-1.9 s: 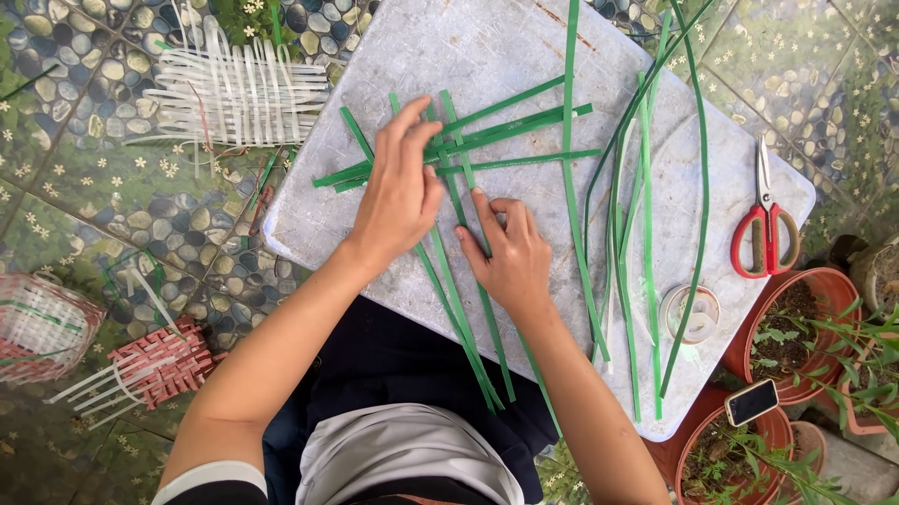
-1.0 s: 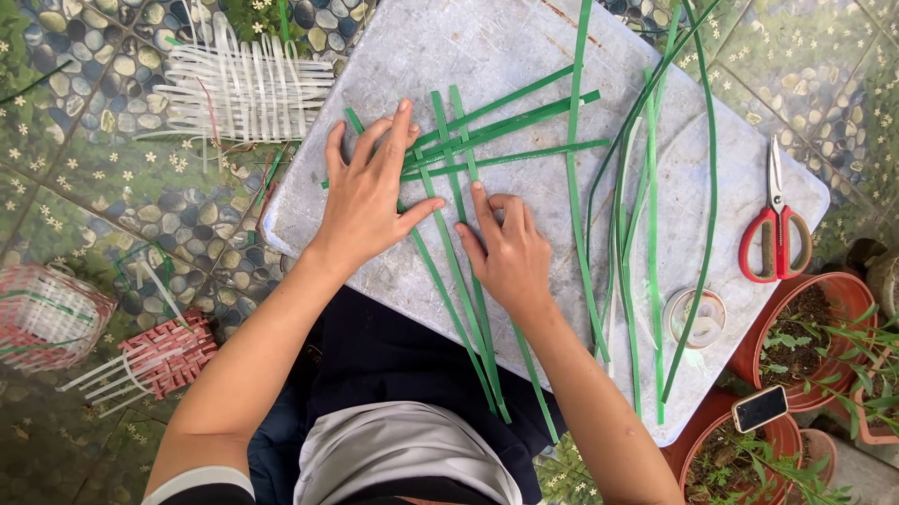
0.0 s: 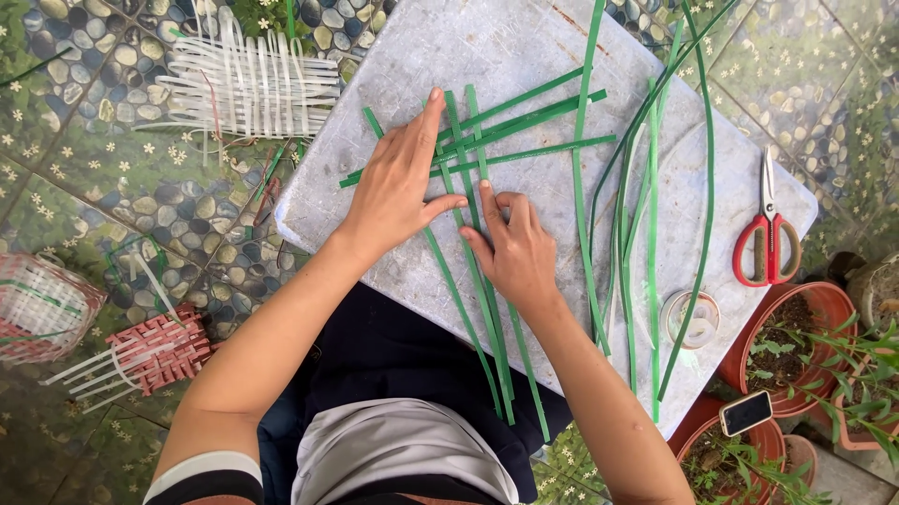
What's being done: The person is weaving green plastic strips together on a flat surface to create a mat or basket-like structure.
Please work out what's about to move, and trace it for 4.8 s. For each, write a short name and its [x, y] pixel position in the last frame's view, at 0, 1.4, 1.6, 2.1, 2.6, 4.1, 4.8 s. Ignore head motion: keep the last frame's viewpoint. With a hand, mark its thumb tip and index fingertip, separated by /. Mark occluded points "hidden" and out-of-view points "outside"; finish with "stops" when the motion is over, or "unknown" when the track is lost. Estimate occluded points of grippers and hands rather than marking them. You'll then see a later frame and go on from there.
left hand: [469, 206]/[436, 99] [420, 178]/[418, 136] [422, 176]/[418, 160] [421, 170]/[423, 149] [422, 178]/[426, 164] [408, 166]/[418, 157] [407, 170]/[402, 156]
right hand: [463, 228]/[483, 183] [457, 227]/[484, 185] [479, 204]/[488, 182] [495, 202]/[494, 168] [493, 204]/[494, 158] [501, 143]/[494, 104] [499, 138]/[494, 117]

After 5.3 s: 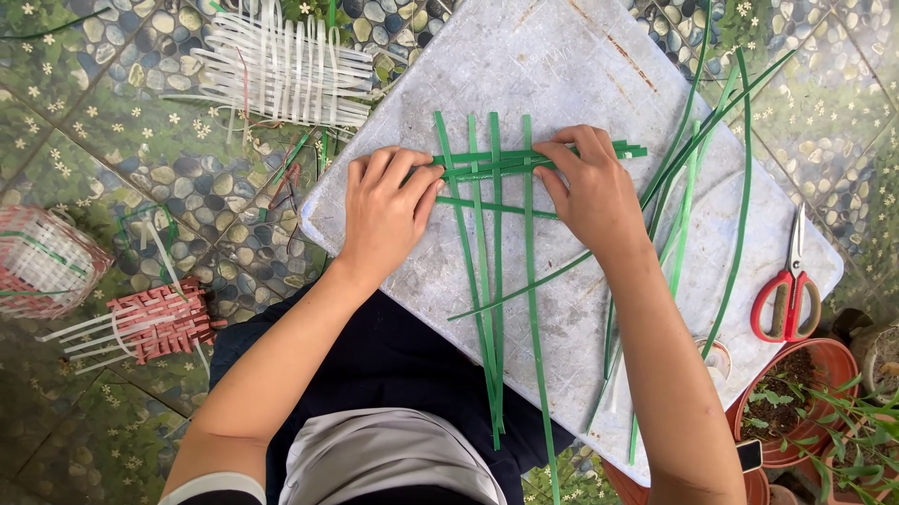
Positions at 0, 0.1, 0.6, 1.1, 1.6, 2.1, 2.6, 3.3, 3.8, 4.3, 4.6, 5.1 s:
right hand: [539, 168]/[539, 151] [536, 171]/[538, 151] [540, 167]/[538, 144] [532, 202]/[541, 155] [527, 180]/[542, 156] [560, 194]/[585, 178] [526, 232]/[536, 222] [522, 238]/[531, 223] [525, 227]/[536, 223] [524, 226]/[533, 225] [524, 226]/[533, 225] [587, 283]/[594, 281]

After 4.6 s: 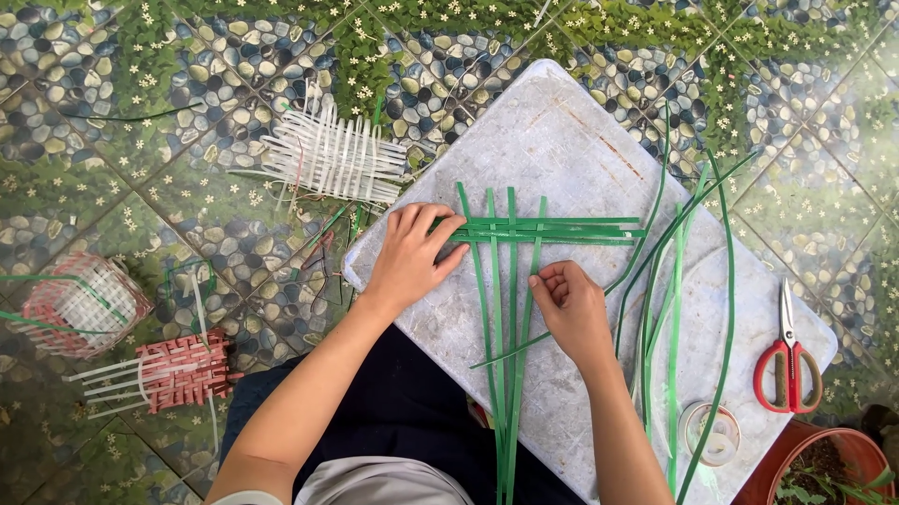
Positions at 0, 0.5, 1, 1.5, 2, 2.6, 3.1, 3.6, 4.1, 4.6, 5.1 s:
long green plastic strip: [627, 274] [627, 274] [627, 274] [656, 334] [783, 341] [783, 329] [787, 353] [780, 369] [778, 322] [775, 313] [791, 322]
right hand: [535, 280]/[543, 280] [592, 331]/[598, 329] [564, 340]/[564, 323] [630, 375]/[619, 382] [685, 408]/[693, 397] [697, 413]/[684, 414] [695, 419]/[692, 419] [693, 438]/[679, 439] [689, 442]/[668, 451] [705, 439]/[687, 458] [710, 437]/[692, 456]

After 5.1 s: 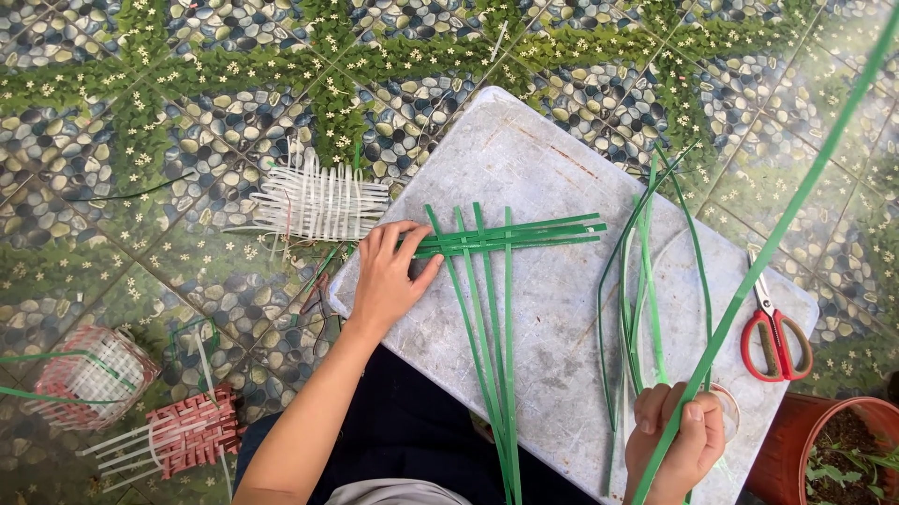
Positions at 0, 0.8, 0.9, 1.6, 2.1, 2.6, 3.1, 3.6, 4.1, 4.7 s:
right hand: [690, 403]/[678, 425] [700, 407]/[693, 418] [703, 408]/[694, 420] [702, 406]/[695, 420] [701, 406]/[692, 420] [701, 402]/[692, 416] [701, 403]/[692, 421] [703, 403]/[694, 415] stops

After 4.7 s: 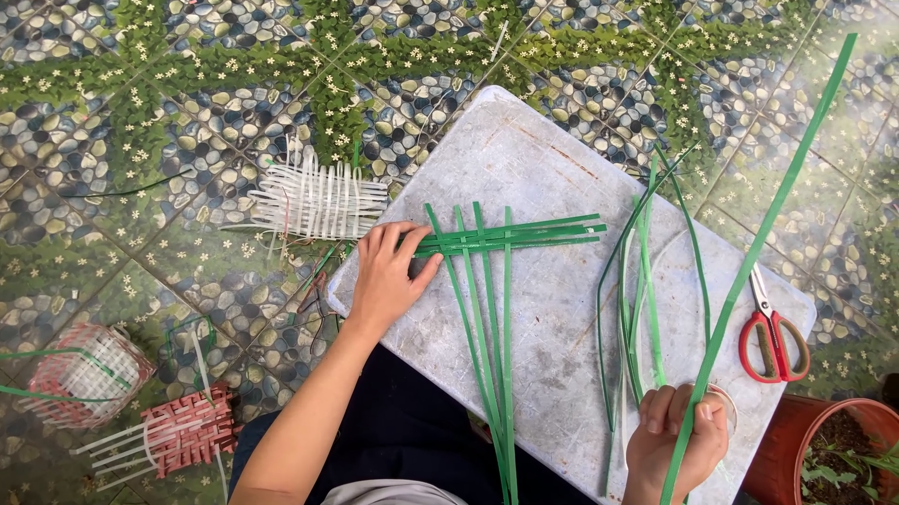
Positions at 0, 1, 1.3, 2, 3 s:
long green plastic strip: [737, 285] [617, 283] [634, 277] [678, 300] [678, 300]
left hand: [438, 257]/[429, 230] [448, 255]/[437, 229] [461, 271]/[448, 250] [509, 286]/[502, 250] [506, 282]/[502, 247]
right hand: [699, 403]/[691, 410] [626, 390]/[613, 413] [633, 388]/[622, 408] [527, 316]/[540, 301] [525, 286]/[518, 260]

